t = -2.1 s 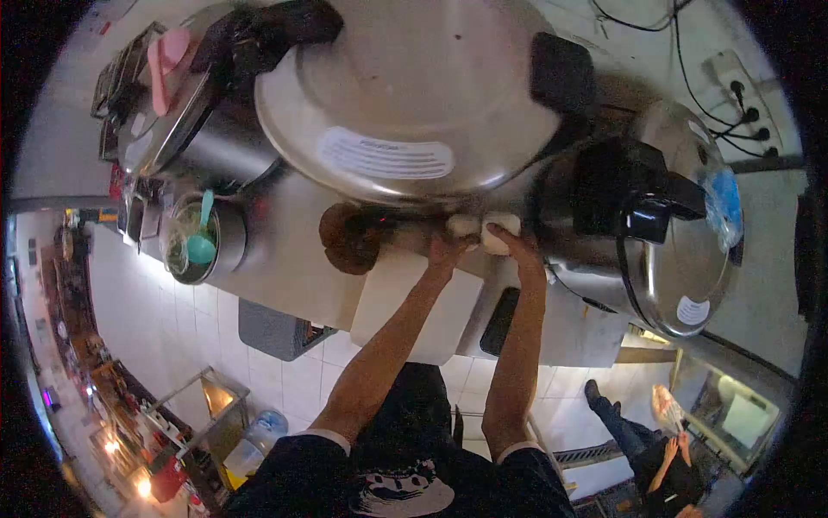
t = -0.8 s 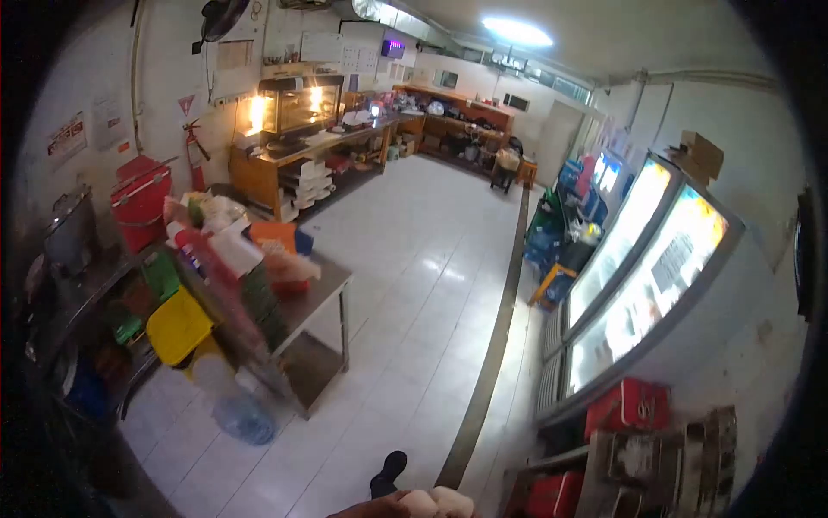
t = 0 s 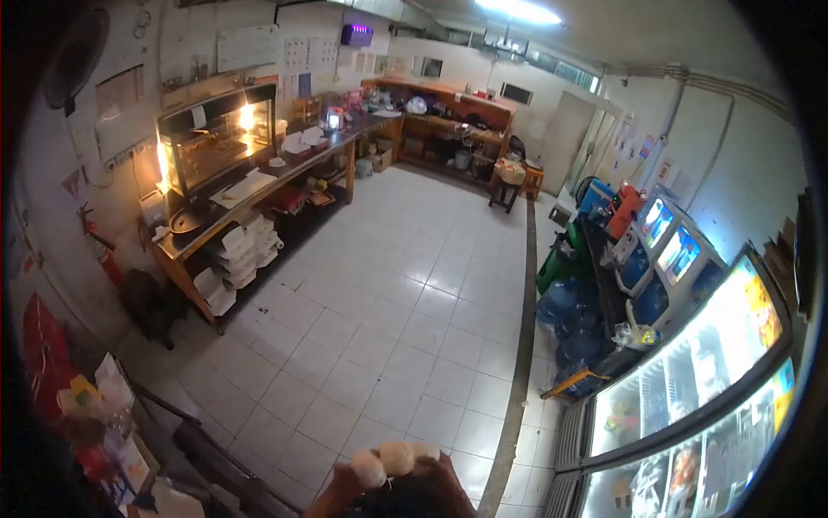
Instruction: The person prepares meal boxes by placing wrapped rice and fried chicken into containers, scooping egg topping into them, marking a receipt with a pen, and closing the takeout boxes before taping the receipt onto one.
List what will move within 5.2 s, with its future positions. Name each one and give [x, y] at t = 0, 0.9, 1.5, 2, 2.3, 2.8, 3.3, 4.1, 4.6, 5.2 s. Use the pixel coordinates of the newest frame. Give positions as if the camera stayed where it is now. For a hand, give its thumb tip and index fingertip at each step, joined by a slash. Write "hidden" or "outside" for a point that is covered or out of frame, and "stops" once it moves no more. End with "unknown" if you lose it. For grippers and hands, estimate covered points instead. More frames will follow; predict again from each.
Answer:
wrapped rice ball: [424, 455] [329, 168] [315, 132] [317, 141] stops
wrapped rice ball: [396, 457] [291, 169] [290, 142] [303, 122] [298, 132] hidden hidden hidden hidden hidden
wrapped rice ball: [369, 467] [288, 173] [292, 139] [304, 127] [300, 125] [286, 161] [215, 188] [95, 254] [66, 271] [58, 276]
wooden rice paddle: hidden hidden hidden hidden hidden hidden [110, 187] hidden hidden [32, 310]
left hand: [362, 456]/[385, 444] [281, 171]/[284, 173] [292, 137]/[287, 143] [303, 126]/[304, 129] [299, 124]/[297, 127] [287, 160]/[284, 164] [215, 192]/[210, 202] unknown
right hand: [422, 459]/[417, 451] [327, 162]/[327, 167] [311, 131]/[316, 130] [305, 115]/[301, 119] [296, 133]/[296, 136] [290, 137]/[292, 137] [213, 176]/[209, 185] [93, 253]/[93, 258] [65, 271]/[64, 274] [58, 276]/[56, 281]

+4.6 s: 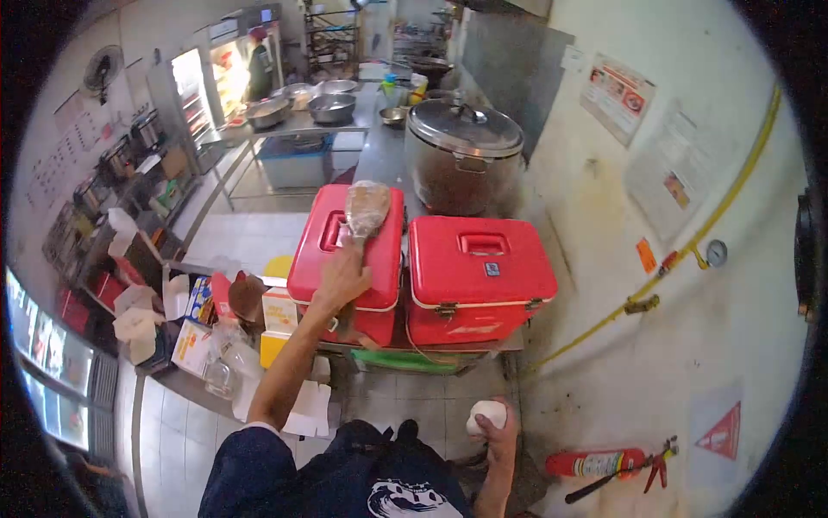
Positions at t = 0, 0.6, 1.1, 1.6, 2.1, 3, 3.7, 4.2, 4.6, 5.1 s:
wrapped rice ball: [486, 417] [472, 392] [455, 348] [349, 260] hidden hidden hidden hidden hidden hidden
wooden rice paddle: [354, 253] [337, 406] stops
red cooler lid: [347, 246] [347, 246] [348, 240] [273, 207] [343, 232] hidden [328, 284] stops
left hand: [362, 267]/[349, 236] [414, 238]/[401, 215] [338, 217]/[310, 195] [281, 221]/[282, 222] [317, 211]/[309, 199] unknown
right hand: [477, 417]/[493, 401] [464, 394]/[479, 374] [439, 363]/[457, 327] [342, 283]/[347, 267] [366, 293]/[371, 277] unknown

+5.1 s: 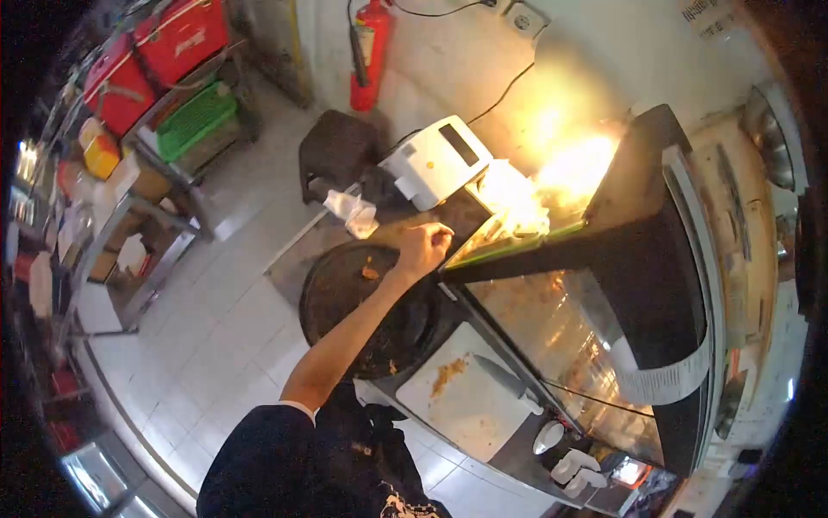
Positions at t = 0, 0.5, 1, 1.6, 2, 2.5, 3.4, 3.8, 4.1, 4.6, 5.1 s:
sliding glass door: [537, 330] [537, 330] [537, 330] [537, 330] [537, 330] [537, 330] [537, 330] [554, 346] [593, 390] stops
left hand: [449, 236]/[449, 233] [518, 169]/[519, 159] [448, 356]/[451, 356] [453, 501]/[443, 501] [438, 467]/[440, 466] outside [517, 405]/[526, 375] [588, 389]/[582, 359] [540, 422]/[542, 406] [415, 405]/[416, 401] [308, 416]/[310, 415]
right hand: [424, 480]/[422, 482] [407, 460]/[404, 463] [459, 430]/[483, 416] [461, 507]/[473, 501] [466, 510]/[470, 505] outside/[491, 508] [523, 495]/[522, 472] [516, 502]/[515, 489] [560, 480]/[556, 468] [505, 447]/[489, 437] [513, 382]/[523, 368]

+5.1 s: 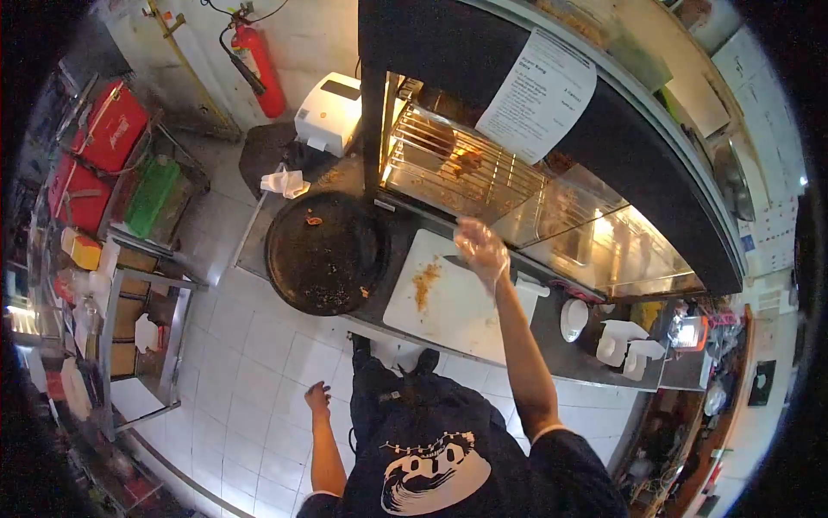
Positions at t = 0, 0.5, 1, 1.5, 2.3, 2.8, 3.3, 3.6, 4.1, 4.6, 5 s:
sliding glass door: [569, 233] [580, 242] [599, 250] stops
fried chicken piece: hidden hidden [430, 114] [427, 119] [422, 129] [340, 219] [308, 283] [302, 278] [312, 274] stops
fried chicken piece: hidden hidden hidden hidden [449, 132] [378, 226] [332, 280] [325, 265] [340, 260] [331, 270] [334, 260]
left hand: [321, 381]/[324, 381] [330, 407]/[333, 405] [339, 438]/[344, 439] [309, 416]/[315, 415] [328, 424]/[333, 424] [322, 427]/[326, 426] stops
right hand: [456, 239]/[461, 224] [506, 218]/[511, 208] [435, 123]/[458, 105] [444, 132]/[464, 115] [419, 142]/[456, 116] [364, 236]/[368, 216] [331, 294]/[322, 267] [334, 281]/[314, 266] [330, 276]/[341, 263] [328, 276]/[330, 271] [336, 276]/[343, 242]

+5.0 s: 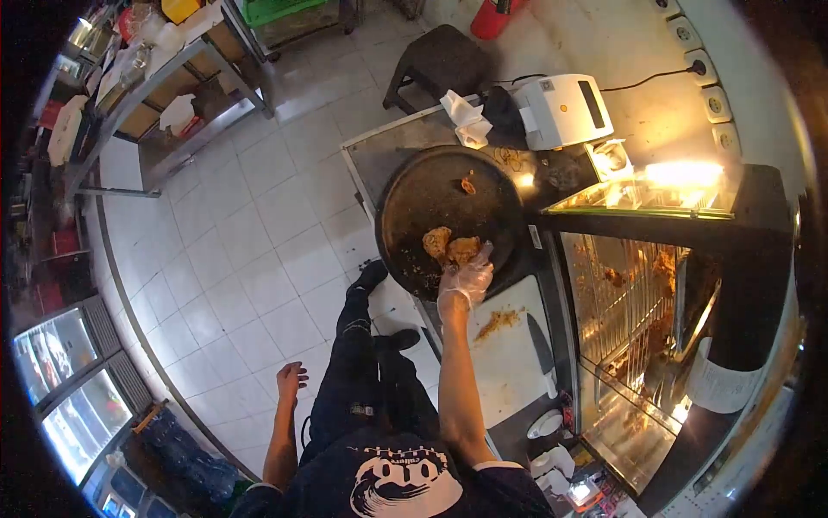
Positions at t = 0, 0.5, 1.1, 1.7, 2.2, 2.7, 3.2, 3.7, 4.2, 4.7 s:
fried chicken piece: [463, 251] [463, 252] [463, 252] [463, 252] [463, 252] [463, 252] [463, 252] [463, 252] [466, 257] [551, 326]
black stone pestle: [499, 246] [503, 248] [493, 252] [459, 253] [473, 256] [444, 238] [424, 254] [491, 215] [484, 240] [484, 240]
left hand: [298, 364]/[301, 364] [296, 364]/[300, 365] [295, 364]/[300, 365] [295, 368]/[299, 367] [292, 371]/[297, 372] [284, 373]/[289, 374] [285, 370]/[290, 370] [285, 375]/[288, 375] [284, 362]/[288, 361] [307, 343]/[311, 343]
right hand: [453, 267]/[491, 247] [492, 250]/[528, 244] [484, 275]/[486, 228] [466, 267]/[457, 226] [477, 274]/[477, 226] [436, 268]/[433, 221] [440, 274]/[437, 229] [494, 236]/[501, 205] [468, 277]/[464, 249] [565, 344]/[553, 317]

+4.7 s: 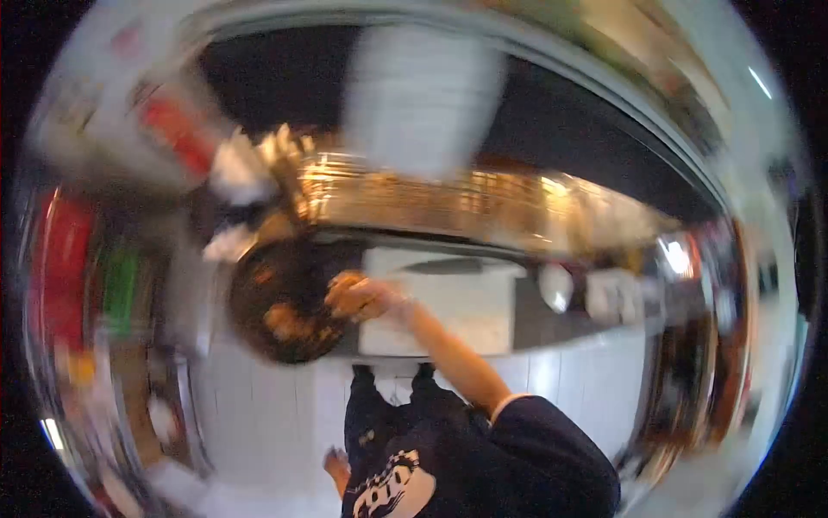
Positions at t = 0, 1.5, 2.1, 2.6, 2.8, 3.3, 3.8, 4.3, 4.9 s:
sliding glass door: [580, 225] [580, 225] [580, 225] [580, 225] [580, 225] [580, 225] [557, 213] [504, 202] [461, 211]
fried chicken piece: [286, 320] [288, 324] [375, 332] [566, 401] [623, 348] [640, 311] stops
fried chicken piece: [345, 291] [612, 303] stops
small fried chicken scrap: [263, 273] [263, 273] [263, 273] [270, 291] [400, 320] hidden hidden hidden hidden
left hand: [333, 445]/[337, 442] [345, 481]/[349, 476] [260, 309]/[257, 299] [291, 287]/[280, 278] [442, 325]/[420, 307] [744, 344]/[740, 333] [567, 230]/[527, 224] [489, 209]/[460, 195] [500, 206]/[445, 212]
right hand: [362, 290]/[340, 285] [280, 339]/[268, 309] [371, 322]/[359, 315] [577, 388]/[568, 384] [623, 339]/[619, 338] [642, 307]/[643, 302] [632, 335]/[632, 331] [607, 331]/[607, 325] [575, 389]/[582, 385]

